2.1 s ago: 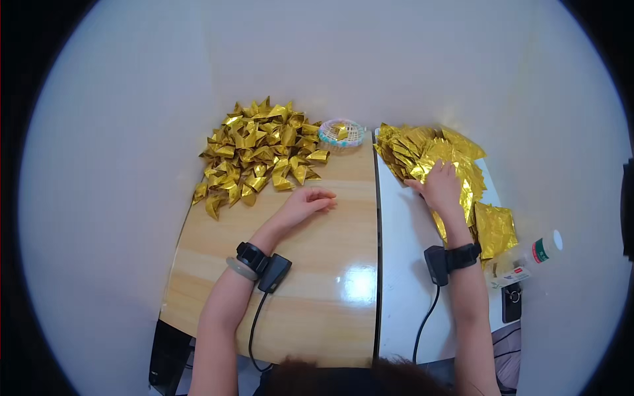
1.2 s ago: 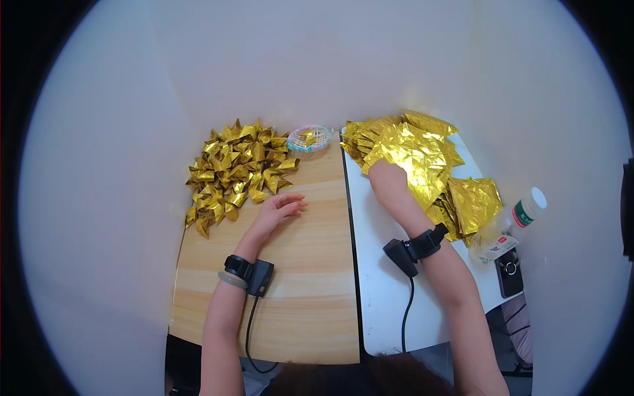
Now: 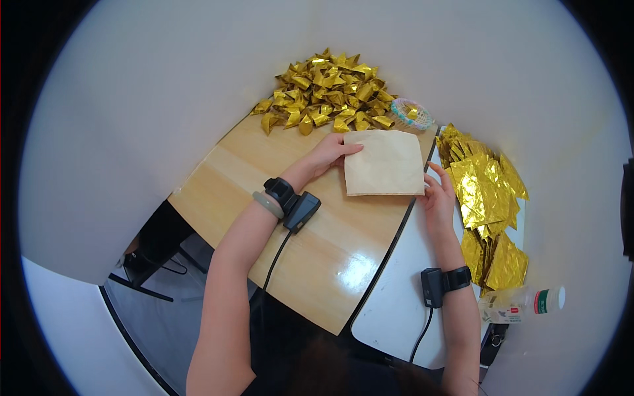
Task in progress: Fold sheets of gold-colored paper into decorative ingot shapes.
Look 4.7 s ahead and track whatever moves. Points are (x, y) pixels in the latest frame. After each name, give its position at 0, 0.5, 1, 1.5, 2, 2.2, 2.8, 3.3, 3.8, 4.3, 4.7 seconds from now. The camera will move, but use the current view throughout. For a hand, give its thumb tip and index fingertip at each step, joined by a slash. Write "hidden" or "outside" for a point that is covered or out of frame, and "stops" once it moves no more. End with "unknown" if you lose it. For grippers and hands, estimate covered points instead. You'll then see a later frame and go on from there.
gold foil paper sheet: (384, 163) (370, 174) (368, 181) (376, 172) (380, 171) (380, 168) (378, 181) (379, 176) (379, 190) (386, 178) (390, 176)
left hand: (363, 146)/(366, 147) (360, 155)/(364, 150) (355, 158)/(362, 142) (341, 198)/(369, 174) (350, 168)/(362, 153) (349, 165)/(367, 141) (365, 193)/(376, 179) (363, 190)/(369, 178) (373, 175)/(373, 178) (364, 156)/(370, 150) (363, 159)/(376, 142)
right hand: (428, 181)/(428, 165) (390, 214)/(397, 174) (384, 214)/(390, 185) (401, 190)/(402, 180) (405, 193)/(420, 171) (411, 189)/(429, 162) (387, 209)/(396, 189) (396, 202)/(400, 188) (409, 186)/(409, 178) (422, 185)/(428, 173) (422, 190)/(425, 174)

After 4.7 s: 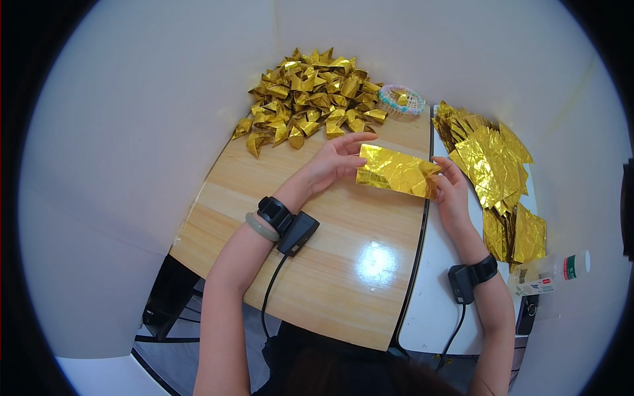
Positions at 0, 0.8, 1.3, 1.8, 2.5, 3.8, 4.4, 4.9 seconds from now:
gold foil paper sheet: (397, 171) (398, 165) (383, 176) (385, 192) (384, 195) (386, 187) (388, 184) (382, 191)
left hand: (367, 161)/(375, 139) (371, 166)/(376, 155) (360, 167)/(360, 164) (364, 192)/(373, 184) (364, 197)/(375, 177) (362, 195)/(368, 174) (365, 185)/(371, 171) (355, 169)/(367, 156)
right hand: (433, 178)/(432, 161) (427, 171)/(418, 159) (419, 183)/(414, 171) (412, 208)/(409, 199) (399, 202)/(404, 176) (401, 199)/(408, 179) (408, 192)/(407, 178) (412, 200)/(407, 194)

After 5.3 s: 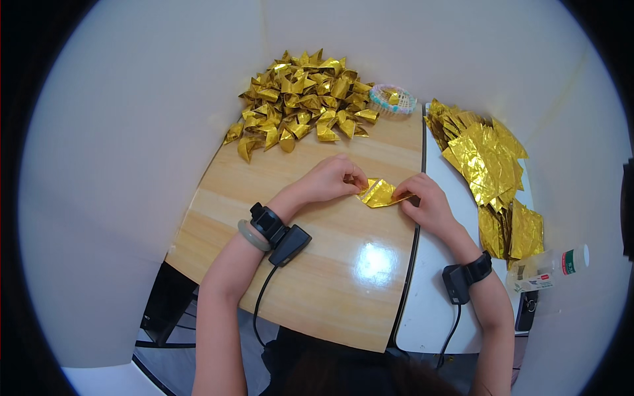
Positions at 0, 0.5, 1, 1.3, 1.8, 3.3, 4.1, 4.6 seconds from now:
gold foil paper sheet: (377, 193) (377, 192) (385, 182) (382, 183) (384, 182) (380, 192) stops
left hand: (358, 192)/(364, 185) (361, 197)/(367, 187) (366, 182)/(372, 171) (362, 175)/(369, 164) (358, 174)/(367, 163) (364, 190)/(362, 179) (361, 191)/(371, 178) (365, 191)/(367, 177)
right hand: (407, 201)/(402, 196) (404, 202)/(398, 193) (408, 181)/(405, 170) (404, 188)/(399, 173) (407, 187)/(400, 172) (401, 200)/(401, 189) (415, 196)/(411, 192) (406, 189)/(408, 181)

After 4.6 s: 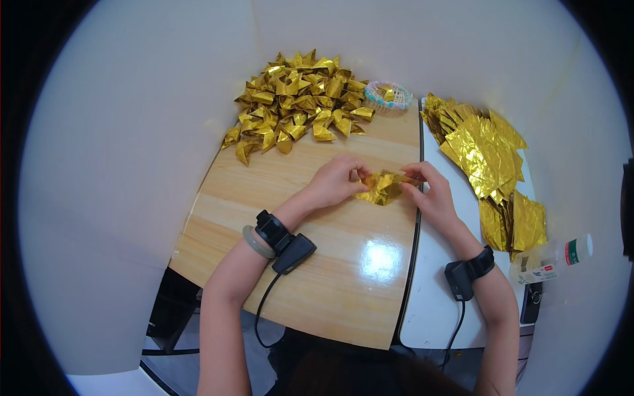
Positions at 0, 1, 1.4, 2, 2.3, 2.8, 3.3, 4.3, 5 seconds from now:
left hand: (364, 188)/(366, 174) (361, 207)/(364, 188) (365, 206)/(366, 187) (366, 181)/(367, 175) (365, 189)/(375, 187) (364, 190)/(383, 187) (373, 192)/(391, 183) (377, 186)/(383, 181) (370, 184)/(371, 174)
right hand: (405, 185)/(407, 177) (395, 212)/(395, 193) (392, 206)/(394, 194) (393, 193)/(397, 186) (396, 193)/(402, 184) (396, 195)/(395, 188) (405, 193)/(408, 177) (404, 194)/(396, 181) (396, 196)/(390, 177)

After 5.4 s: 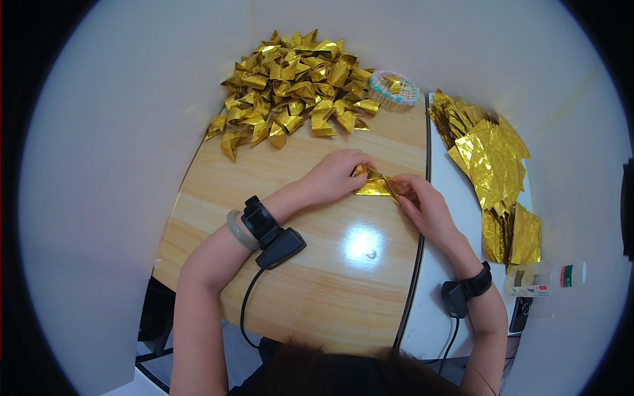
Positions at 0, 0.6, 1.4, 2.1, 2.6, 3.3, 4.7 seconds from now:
gold foil paper sheet: (374, 183) (384, 187) (390, 194) (378, 194) (387, 193) (388, 194) (383, 193)
left hand: (366, 178)/(371, 168) (375, 184)/(374, 174) (378, 191)/(383, 187) (365, 193)/(371, 191) (371, 201)/(384, 188) (373, 210)/(383, 188) (372, 198)/(373, 185)
right hand: (401, 201)/(398, 181) (400, 198)/(394, 182) (403, 203)/(402, 184) (402, 209)/(393, 192) (399, 206)/(403, 178) (404, 194)/(406, 173) (398, 202)/(396, 196)

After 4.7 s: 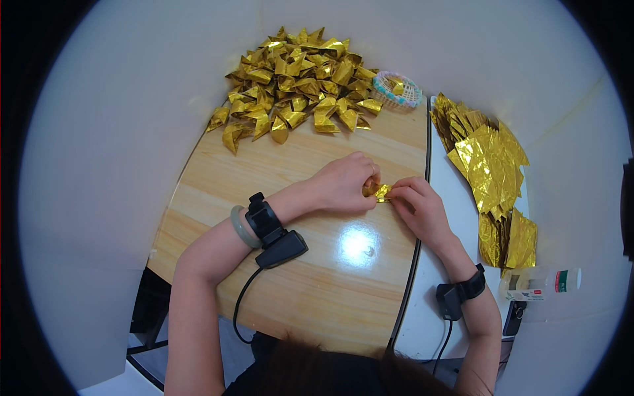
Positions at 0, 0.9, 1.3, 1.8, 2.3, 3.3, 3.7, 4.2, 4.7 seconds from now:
gold foil paper sheet: (381, 192) (385, 186) (383, 205) (385, 211) (391, 189) (398, 167) (401, 166) (389, 160) (387, 166)
left hand: (370, 197)/(371, 184) (380, 185)/(387, 175) (387, 197)/(395, 189) (386, 205)/(388, 194) (385, 180)/(382, 182) (385, 170)/(385, 169) (385, 167)/(384, 161) (380, 160)/(380, 156) (377, 155)/(380, 153)
right hand: (395, 201)/(394, 196) (396, 193)/(401, 185) (400, 186)/(395, 199) (393, 194)/(399, 205) (398, 190)/(395, 199) (404, 182)/(396, 182) (401, 180)/(396, 181) (391, 172)/(388, 180) (404, 165)/(386, 156)

